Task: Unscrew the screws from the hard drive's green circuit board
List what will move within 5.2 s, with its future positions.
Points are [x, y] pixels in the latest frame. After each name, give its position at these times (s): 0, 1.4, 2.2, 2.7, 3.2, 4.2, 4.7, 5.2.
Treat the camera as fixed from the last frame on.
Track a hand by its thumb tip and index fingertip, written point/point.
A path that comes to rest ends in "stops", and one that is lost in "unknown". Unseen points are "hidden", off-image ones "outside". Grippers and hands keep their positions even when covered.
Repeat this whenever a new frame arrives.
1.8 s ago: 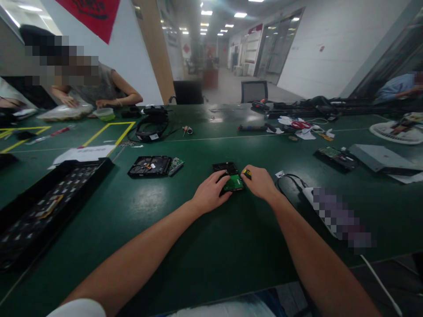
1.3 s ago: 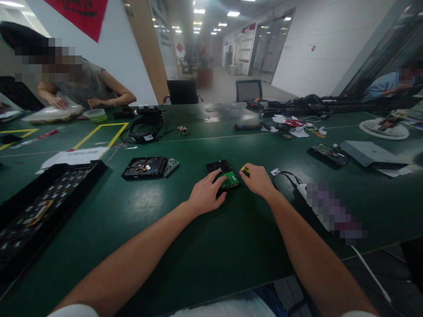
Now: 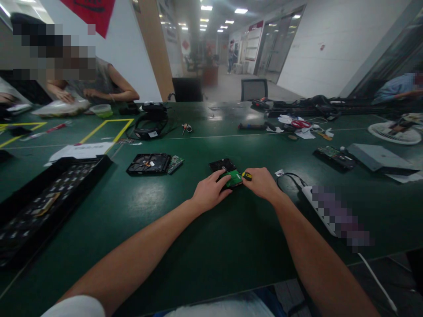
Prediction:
hard drive with green circuit board: [226, 173] [226, 175] [227, 182] stops
yellow and black screwdriver: [247, 176] [250, 172] [256, 161] [247, 175] [263, 153] [254, 156] stops
left hand: [229, 190]/[230, 176] [231, 196]/[222, 170] [232, 203]/[229, 174] [231, 199]/[233, 175] stops
right hand: [242, 177]/[245, 179] [242, 177]/[244, 179] [252, 164]/[254, 158] [238, 181]/[243, 180] [257, 156]/[261, 147] [249, 159]/[255, 147] stops

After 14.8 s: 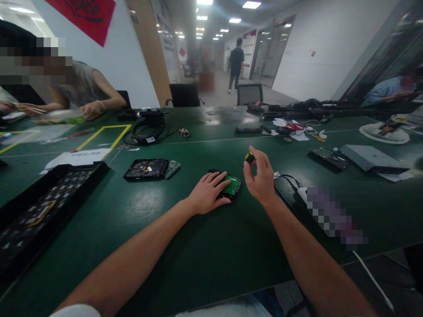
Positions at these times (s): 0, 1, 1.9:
hard drive with green circuit board: [219, 181] [209, 173] [203, 167]
yellow and black screwdriver: [249, 158] [246, 168] [234, 174]
right hand: [247, 163]/[248, 146] [246, 170]/[245, 166] [311, 184]/[315, 183]

